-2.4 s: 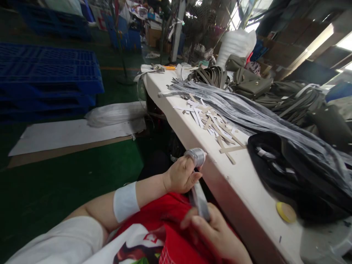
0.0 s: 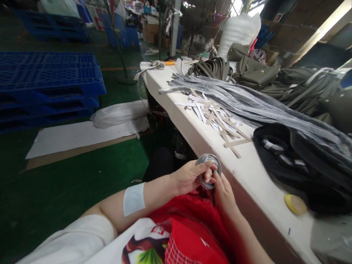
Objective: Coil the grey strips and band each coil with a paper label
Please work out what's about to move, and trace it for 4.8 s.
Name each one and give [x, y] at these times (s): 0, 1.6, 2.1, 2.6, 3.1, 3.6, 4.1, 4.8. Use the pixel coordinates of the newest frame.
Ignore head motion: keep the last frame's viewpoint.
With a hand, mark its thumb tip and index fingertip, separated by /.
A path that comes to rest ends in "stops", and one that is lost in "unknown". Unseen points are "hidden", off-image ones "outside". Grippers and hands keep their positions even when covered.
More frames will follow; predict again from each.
grey strip in clear wrap: [208, 170] [204, 222] [201, 223] [204, 217] [201, 198] [203, 213] [204, 213] [202, 218]
white paper label: hidden hidden hidden hidden hidden hidden [241, 154] [226, 217]
beige paper strip: [232, 147] [232, 147] [232, 147] [232, 147] [219, 151] [239, 156] [242, 159] [242, 159]
left hand: [212, 162]/[215, 172] [215, 208]/[215, 213] [212, 207]/[211, 212] [213, 205]/[212, 210] [215, 203]/[213, 208] [213, 203]/[212, 208] [213, 202]/[213, 208] [213, 198]/[213, 209]

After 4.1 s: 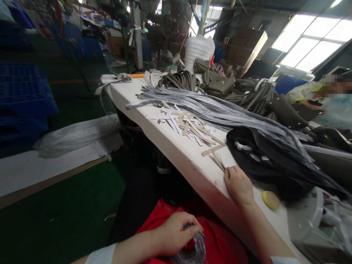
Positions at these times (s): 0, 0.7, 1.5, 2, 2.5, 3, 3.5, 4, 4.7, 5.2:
grey strip in clear wrap: [192, 248] [189, 256] [188, 259] [190, 261] [190, 256] [190, 258] [191, 253] [194, 252] [219, 221] [212, 217]
white paper label: [219, 161] [217, 247] [211, 255] [201, 239] [199, 232] [198, 232] [199, 239] [198, 244] [211, 223] [207, 220]
left hand: [200, 229]/[202, 235] [200, 224]/[202, 236] [197, 230]/[198, 241] [201, 243]/[197, 248] [196, 237]/[194, 241] [194, 239]/[190, 230] [196, 250]/[195, 235] [199, 246]/[196, 237] [218, 218]/[210, 213] unknown
right hand: [227, 171]/[226, 173] [230, 246]/[237, 256] [208, 257]/outside [205, 221]/[203, 245] [198, 225]/[195, 229] [203, 234]/[196, 232] [198, 246]/[200, 241] [204, 241]/[204, 247] [281, 245]/[272, 232] outside/[341, 250]

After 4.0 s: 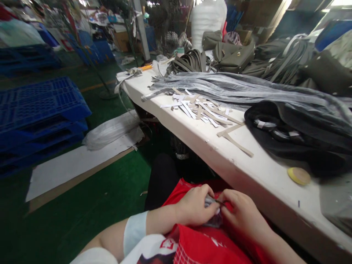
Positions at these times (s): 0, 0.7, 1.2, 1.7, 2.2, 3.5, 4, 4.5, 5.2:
grey strip in clear wrap: [213, 211] [236, 188] [229, 186] [222, 183] [216, 181] [224, 162] [311, 131] [301, 137] hidden
white paper label: [217, 208] [228, 191] [224, 189] [220, 187] [216, 185] hidden hidden [303, 141] hidden
piece of clear tape: hidden hidden outside [289, 204] [221, 187] hidden hidden hidden hidden
left hand: [217, 208]/[215, 202] [235, 186]/[227, 184] unknown
right hand: [222, 206]/[222, 209] [304, 210]/[295, 199] outside [293, 208]/[286, 215] [222, 189]/[227, 199] [225, 175]/[217, 166] [297, 140]/[302, 142] [267, 101]/[270, 107] [261, 93]/[261, 96]

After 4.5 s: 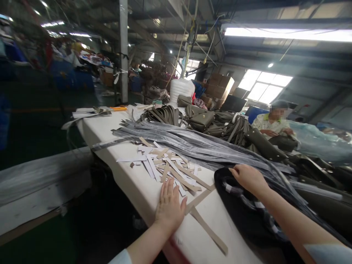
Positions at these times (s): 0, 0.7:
right hand: [232, 170]/[236, 175] [226, 159]/[226, 161]

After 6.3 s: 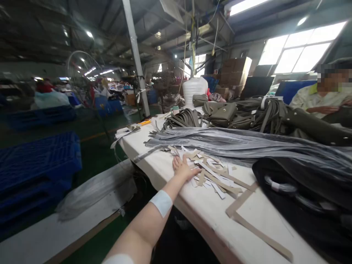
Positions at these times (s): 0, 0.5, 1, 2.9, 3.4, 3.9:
pile of paper labels: [206, 170] [222, 169] [230, 180] [225, 181] stops
left hand: [199, 170]/[183, 155] [220, 168]/[200, 157] [218, 184]/[209, 175] outside unknown

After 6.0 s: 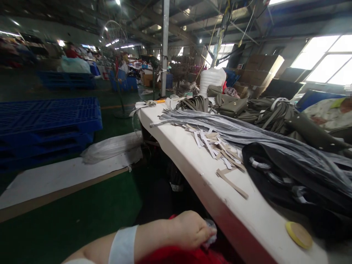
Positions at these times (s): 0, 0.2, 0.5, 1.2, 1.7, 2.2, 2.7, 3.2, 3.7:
grey strip in clear wrap: [210, 231] [209, 233] [208, 228] [194, 192] [203, 201] [204, 198] [205, 204] [210, 221] [206, 253]
left hand: [219, 231]/[204, 252] [217, 231]/[202, 250] [216, 223]/[205, 247] [193, 173]/[204, 187] [199, 180]/[209, 215] [203, 193]/[199, 213] [207, 188]/[212, 202] [215, 202]/[218, 203] [216, 234]/[220, 241]

